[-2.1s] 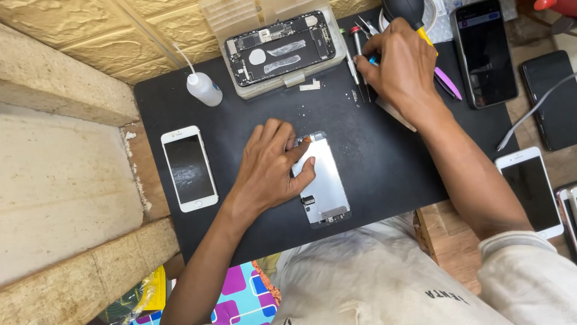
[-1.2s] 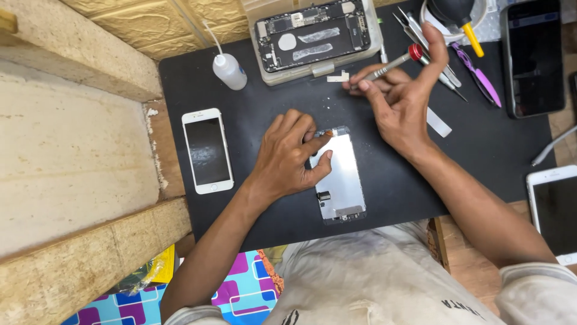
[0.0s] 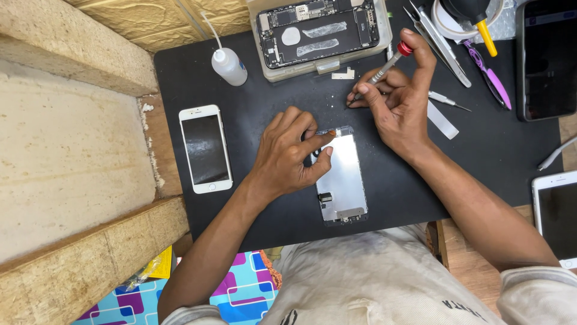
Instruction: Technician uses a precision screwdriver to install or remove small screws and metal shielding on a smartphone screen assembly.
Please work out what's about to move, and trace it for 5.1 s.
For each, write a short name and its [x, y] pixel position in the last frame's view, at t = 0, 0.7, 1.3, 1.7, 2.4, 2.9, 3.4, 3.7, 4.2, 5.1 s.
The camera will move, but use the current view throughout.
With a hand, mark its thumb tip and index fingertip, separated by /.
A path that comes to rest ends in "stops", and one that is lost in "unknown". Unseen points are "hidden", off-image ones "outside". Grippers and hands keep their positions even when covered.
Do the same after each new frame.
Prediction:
red-capped precision screwdriver: [381, 72] [387, 113] [372, 130] [369, 129] [362, 133] [351, 139] [349, 135] [354, 132] [356, 128] [363, 78]
left hand: [330, 144]/[334, 135] [330, 143]/[331, 137] [330, 150]/[329, 144] [331, 150]/[329, 145] [329, 151]/[328, 146] [327, 150]/[318, 153] [326, 149]/[314, 156] [325, 150]/[312, 157] [323, 148]/[312, 157] [323, 145]/[328, 139]
right hand: [360, 84]/[402, 38] [364, 121]/[409, 93] [356, 133]/[391, 106] [351, 131]/[384, 103] [346, 134]/[375, 109] [340, 141]/[354, 128] [335, 136]/[344, 123] [341, 133]/[356, 118] [344, 130]/[361, 110] [347, 84]/[382, 53]

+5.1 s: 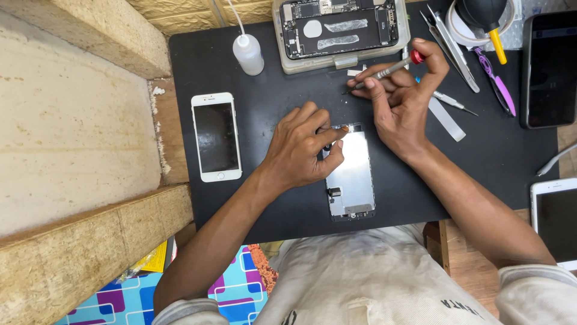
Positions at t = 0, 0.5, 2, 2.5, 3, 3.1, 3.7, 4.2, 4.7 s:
red-capped precision screwdriver: [386, 72] [413, 66] [390, 96] [391, 97] [398, 94] [390, 100] [375, 110] [372, 112] [371, 114]
left hand: [339, 138]/[344, 132] [339, 138]/[346, 132] [350, 132]/[338, 137] [350, 132]/[338, 137] [360, 146]/[346, 131] [367, 157]/[345, 131] [364, 155]/[350, 131] stops
right hand: [368, 78]/[409, 48] [398, 66]/[455, 35] [372, 100]/[413, 65] [372, 101]/[413, 68] [379, 99]/[428, 66] [366, 107]/[413, 79] [355, 119]/[394, 86] [354, 120]/[390, 88] [351, 120]/[385, 89]

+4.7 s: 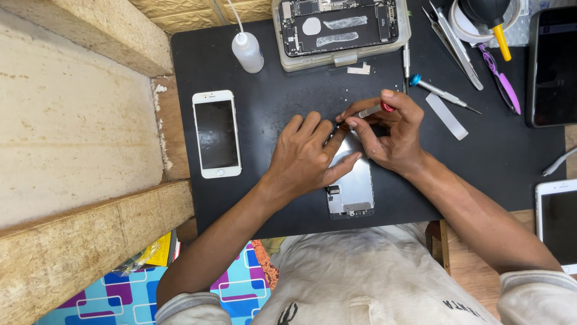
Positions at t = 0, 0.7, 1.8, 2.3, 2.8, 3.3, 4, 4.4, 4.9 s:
red-capped precision screwdriver: [368, 112] [351, 125] [349, 125] [350, 121] [356, 117] [400, 75] [402, 65] [404, 60] [407, 59]
left hand: [359, 151]/[347, 129] [355, 151]/[342, 135] [353, 150]/[338, 141] [350, 149]/[340, 140] [328, 138]/[324, 138] [319, 119]/[319, 129] [323, 121]/[322, 128] stops
right hand: [349, 117]/[382, 86] [340, 128]/[349, 114] [334, 124]/[345, 114] [338, 124]/[348, 109] [341, 121]/[356, 102] [381, 77]/[429, 50] [386, 65]/[434, 36] [390, 60]/[437, 27] [394, 56]/[442, 25]

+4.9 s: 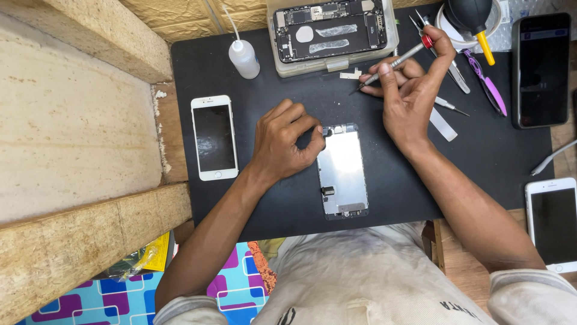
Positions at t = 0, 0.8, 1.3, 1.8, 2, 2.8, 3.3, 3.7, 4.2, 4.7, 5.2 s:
red-capped precision screwdriver: [395, 64] [370, 88] [371, 89] [384, 94] [381, 96] [376, 104] [356, 122] [361, 116] [367, 108] [372, 101] [375, 77]
left hand: [317, 124]/[316, 131] [331, 121]/[328, 116] [332, 124]/[328, 114] [319, 117]/[326, 112] [318, 116]/[325, 112] [320, 119]/[324, 114] [321, 120]/[326, 116] [322, 118]/[329, 114] [323, 117]/[328, 114] [319, 118]/[324, 115] [319, 116]/[326, 112]
right hand: [383, 62]/[426, 32] [357, 93]/[393, 61] [357, 93]/[395, 62] [370, 98]/[408, 67] [367, 101]/[402, 71] [359, 111]/[398, 76] [348, 125]/[355, 110] [350, 123]/[350, 113] [346, 122]/[346, 108] [355, 108]/[385, 73] [362, 84]/[398, 49]

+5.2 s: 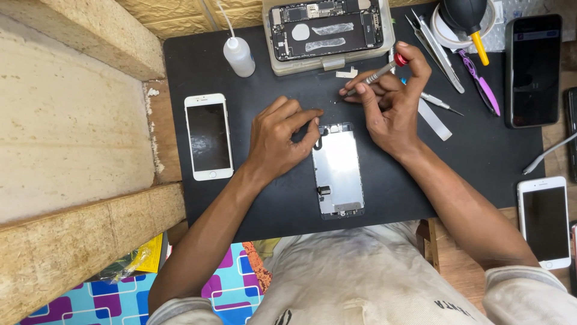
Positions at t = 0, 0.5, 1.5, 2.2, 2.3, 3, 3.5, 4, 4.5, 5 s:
red-capped precision screwdriver: [372, 78] [381, 72] [362, 110] [356, 109] [356, 110] [370, 109] [368, 111] [349, 127] [354, 122] [371, 80]
right hand: [359, 84]/[395, 49] [367, 78]/[412, 40] [350, 118]/[389, 77] [346, 119]/[375, 77] [345, 119]/[374, 78] [357, 116]/[391, 77] [355, 118]/[387, 80] [344, 131]/[353, 112] [347, 124]/[358, 102] [359, 83]/[393, 58]

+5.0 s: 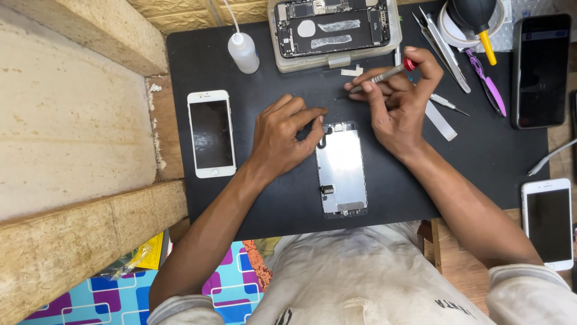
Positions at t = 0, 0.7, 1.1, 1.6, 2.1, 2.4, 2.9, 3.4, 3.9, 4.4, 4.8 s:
red-capped precision screwdriver: [379, 79] [377, 79] [383, 74] [382, 76] [367, 113] [363, 114] [364, 115] [386, 76] [385, 76] [367, 107] [375, 98]
right hand: [366, 82]/[401, 56] [365, 82]/[399, 57] [372, 74]/[409, 46] [369, 79]/[407, 47] [352, 118]/[386, 86] [349, 119]/[380, 88] [350, 120]/[379, 89] [369, 75]/[418, 39] [370, 75]/[416, 40] [348, 116]/[392, 75] [354, 105]/[401, 64]

